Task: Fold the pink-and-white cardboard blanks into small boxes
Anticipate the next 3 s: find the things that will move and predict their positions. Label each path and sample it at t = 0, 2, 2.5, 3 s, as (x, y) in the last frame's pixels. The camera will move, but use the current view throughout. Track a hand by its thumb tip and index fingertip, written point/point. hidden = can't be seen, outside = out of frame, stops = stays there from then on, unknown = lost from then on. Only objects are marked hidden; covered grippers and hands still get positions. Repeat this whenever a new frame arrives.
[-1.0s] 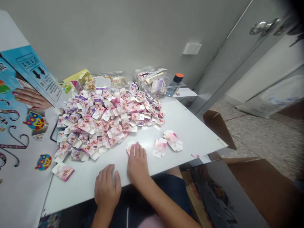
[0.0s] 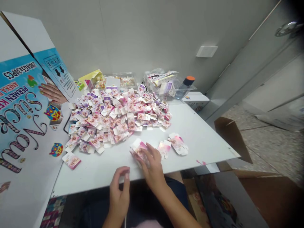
pink-and-white cardboard box blank: (142, 154) hidden hidden (104, 138)

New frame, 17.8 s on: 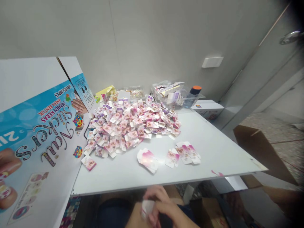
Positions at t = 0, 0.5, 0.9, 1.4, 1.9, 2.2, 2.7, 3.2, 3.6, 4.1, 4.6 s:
pink-and-white cardboard box blank: (148, 209) (145, 211) (147, 214) (138, 215) (142, 184) hidden hidden hidden hidden hidden hidden
pink-and-white cardboard box blank: hidden hidden hidden hidden hidden hidden (146, 158) (147, 157) (149, 167) (148, 205) (156, 209)
right hand: outside/(155, 227) (147, 216)/(144, 210) (145, 206)/(147, 209) (142, 207)/(141, 209) (151, 175)/(151, 173) (153, 162)/(152, 156) (151, 168)/(150, 164) (152, 166)/(150, 156) (151, 179)/(156, 164) (156, 221)/(162, 200) (160, 217)/(155, 198)

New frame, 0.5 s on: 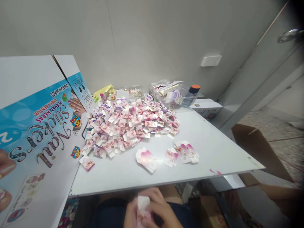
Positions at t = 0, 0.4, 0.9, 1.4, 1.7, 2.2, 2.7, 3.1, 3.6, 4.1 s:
pink-and-white cardboard box blank: (143, 211) (145, 214) (137, 215) (140, 185) hidden hidden hidden hidden hidden hidden
pink-and-white cardboard box blank: hidden hidden hidden hidden hidden (144, 158) (145, 157) (147, 167) (146, 205) (154, 209)
left hand: (137, 195)/(144, 200) (130, 190)/(149, 190) (126, 189)/(145, 184) (123, 188)/(142, 184) (128, 190)/(144, 191) (132, 190)/(145, 194) (133, 191)/(145, 195) (131, 190)/(140, 188) (142, 202)/(149, 198) unknown
right hand: (145, 216)/(142, 210) (143, 207)/(145, 209) (140, 207)/(140, 209) (149, 174)/(150, 173) (151, 161)/(150, 155) (150, 167)/(149, 163) (150, 165)/(149, 155) (150, 178)/(154, 164) (154, 221)/(160, 200) (158, 217)/(153, 198)

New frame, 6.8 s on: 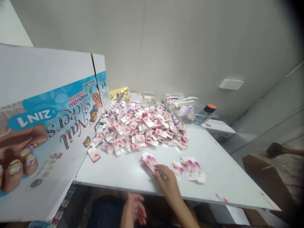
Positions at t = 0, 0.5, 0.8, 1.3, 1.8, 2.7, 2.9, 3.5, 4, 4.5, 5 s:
pink-and-white cardboard box blank: (151, 163) (148, 185) (147, 197) (147, 212) (145, 217) (144, 201) hidden hidden hidden hidden hidden
pink-and-white cardboard box blank: hidden hidden hidden hidden hidden hidden hidden (152, 164) (145, 188) (141, 210) (142, 219)
left hand: (129, 191)/(142, 200) (145, 189)/(151, 190) (145, 194)/(151, 196) (143, 196)/(150, 199) (138, 191)/(148, 204) (133, 189)/(151, 200) (133, 188)/(148, 200) (138, 192)/(146, 201) (135, 192)/(145, 188) (139, 193)/(143, 205) (140, 201)/(150, 212)
right hand: (155, 171)/(154, 172) (160, 204)/(153, 200) (150, 227)/(149, 217) (151, 218)/(150, 198) (144, 219)/(143, 214) (153, 193)/(151, 188) (159, 177)/(155, 165) (152, 173)/(154, 172) (153, 209)/(155, 201) (150, 227)/(147, 205) (150, 227)/(148, 204)

